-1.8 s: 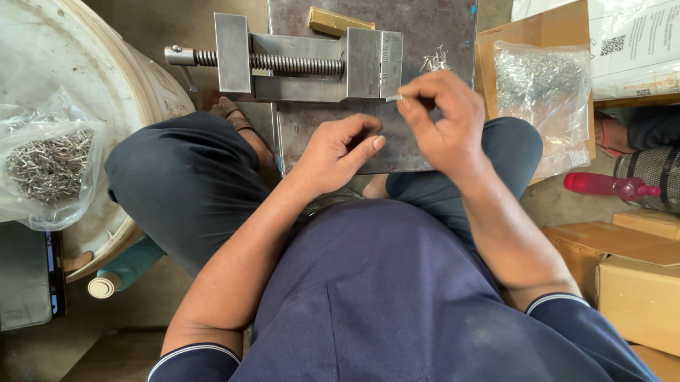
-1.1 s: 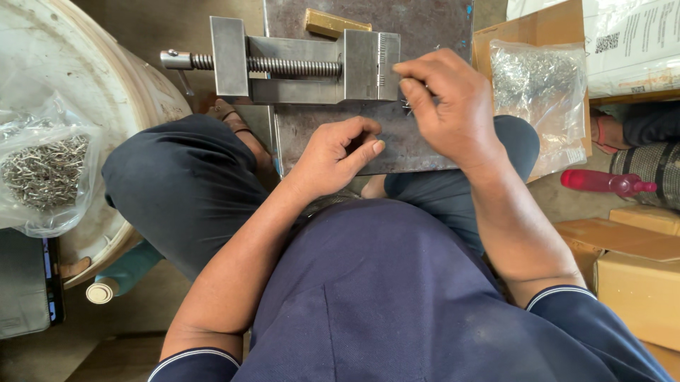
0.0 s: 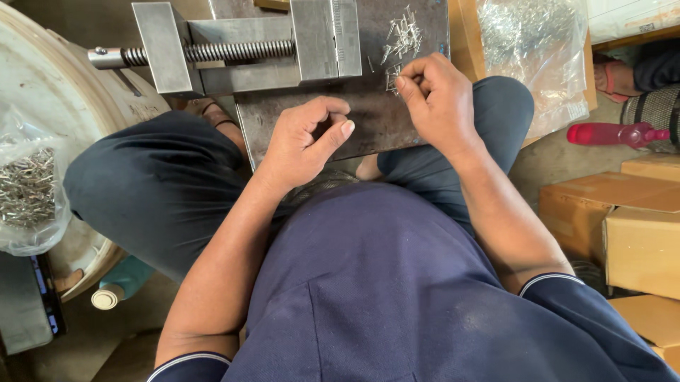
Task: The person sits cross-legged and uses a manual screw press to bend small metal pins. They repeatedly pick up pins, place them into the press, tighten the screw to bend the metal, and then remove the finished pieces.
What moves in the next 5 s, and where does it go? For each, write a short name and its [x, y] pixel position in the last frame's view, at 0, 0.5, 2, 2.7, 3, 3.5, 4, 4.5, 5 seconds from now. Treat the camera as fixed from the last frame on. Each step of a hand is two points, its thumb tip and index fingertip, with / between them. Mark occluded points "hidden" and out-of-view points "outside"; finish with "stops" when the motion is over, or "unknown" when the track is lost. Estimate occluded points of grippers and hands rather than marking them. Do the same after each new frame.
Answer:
small metal pin: [397, 76] [383, 109] hidden hidden hidden hidden hidden hidden hidden
small metal pin: hidden hidden hidden [372, 109] [358, 121] [357, 105] [344, 65] hidden hidden
left hand: [349, 126]/[346, 115] [352, 128]/[347, 110] [352, 128]/[348, 117] [351, 128]/[349, 105] [350, 127]/[350, 128] [351, 128]/[349, 124] [353, 134]/[349, 122] [352, 134]/[348, 121] [351, 129]/[346, 114]
right hand: [400, 82]/[407, 81] [397, 100]/[396, 111] [399, 57]/[396, 44] [376, 109]/[379, 106] [371, 119]/[368, 120] [363, 102]/[369, 97] [351, 62]/[358, 57] [362, 64]/[360, 54] [420, 92]/[420, 83]

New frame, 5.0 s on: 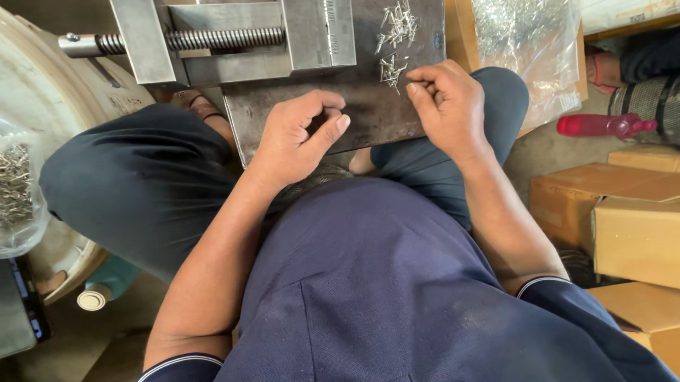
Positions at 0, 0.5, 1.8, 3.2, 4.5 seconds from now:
small metal pin: hidden hidden [358, 127] [342, 61] [342, 58]
left hand: [344, 122]/[339, 107] [346, 125]/[339, 112] [351, 129]/[349, 133] [350, 135]/[345, 124] [353, 138]/[346, 127]
right hand: [414, 85]/[414, 75] [409, 76]/[407, 67] [366, 127]/[362, 126] [349, 58]/[357, 55] [348, 59]/[352, 53]

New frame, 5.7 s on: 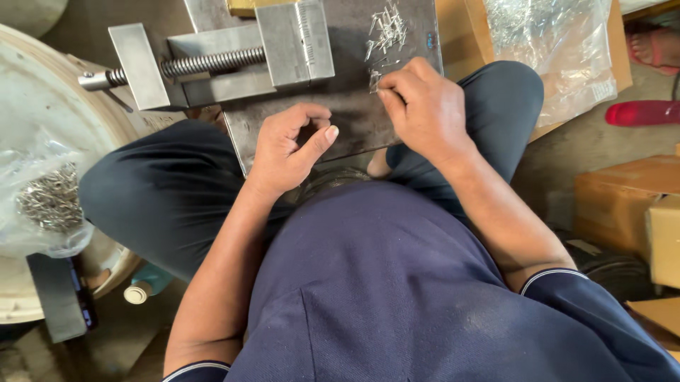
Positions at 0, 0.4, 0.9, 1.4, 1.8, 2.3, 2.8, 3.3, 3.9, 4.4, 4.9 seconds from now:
small metal pin: hidden [370, 95] [339, 121] [310, 80] [300, 79] hidden hidden hidden hidden hidden hidden
small metal pin: hidden hidden hidden hidden hidden hidden hidden [350, 137] [332, 115] [317, 73] hidden
left hand: [333, 131]/[327, 121] [334, 124]/[326, 113] [332, 123]/[334, 131] [316, 123]/[322, 123] [320, 131]/[321, 130] unknown
right hand: [378, 93]/[384, 84] [378, 98]/[381, 93] [346, 123]/[353, 118] [319, 80]/[321, 74] [313, 76]/[307, 68] [427, 46]/[427, 36] [393, 58]/[396, 54] [363, 135]/[359, 134] [341, 110]/[345, 103] [325, 68]/[327, 64] [359, 62]/[356, 54]

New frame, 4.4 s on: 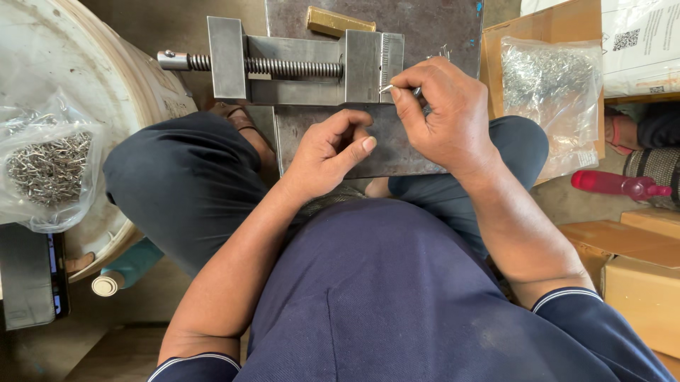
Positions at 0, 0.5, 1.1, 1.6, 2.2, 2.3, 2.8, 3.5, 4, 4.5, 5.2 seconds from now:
small metal pin: hidden hidden hidden hidden [427, 93] [426, 93] [406, 133] [390, 107] [385, 93] hidden hidden
right hand: [394, 86]/[399, 84] [419, 88]/[418, 80] [437, 94]/[438, 87] [433, 98]/[430, 92] [433, 96]/[432, 88] [433, 96]/[432, 89] [418, 137]/[416, 135] [401, 111]/[406, 106] [391, 93]/[394, 89] [444, 102]/[446, 95] [427, 106]/[431, 104]

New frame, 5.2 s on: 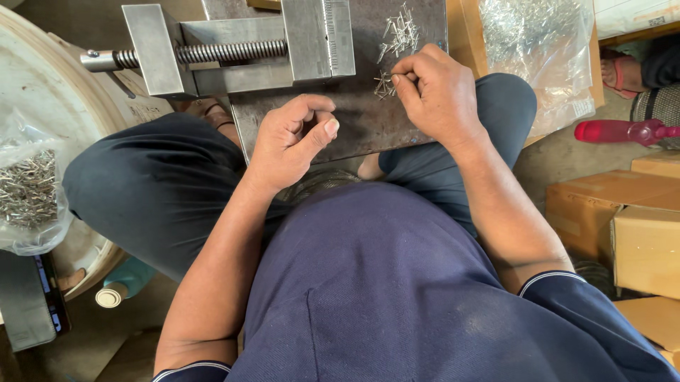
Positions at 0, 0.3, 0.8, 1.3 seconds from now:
small metal pin: [390, 76] [395, 94] [346, 120] [340, 74]
left hand: [333, 127]/[335, 113] [335, 128]/[334, 111] [336, 122]/[336, 129] [337, 126]/[339, 116]
right hand: [394, 76]/[397, 73] [397, 91]/[395, 91] [357, 115]/[355, 116] [350, 77]/[354, 71]

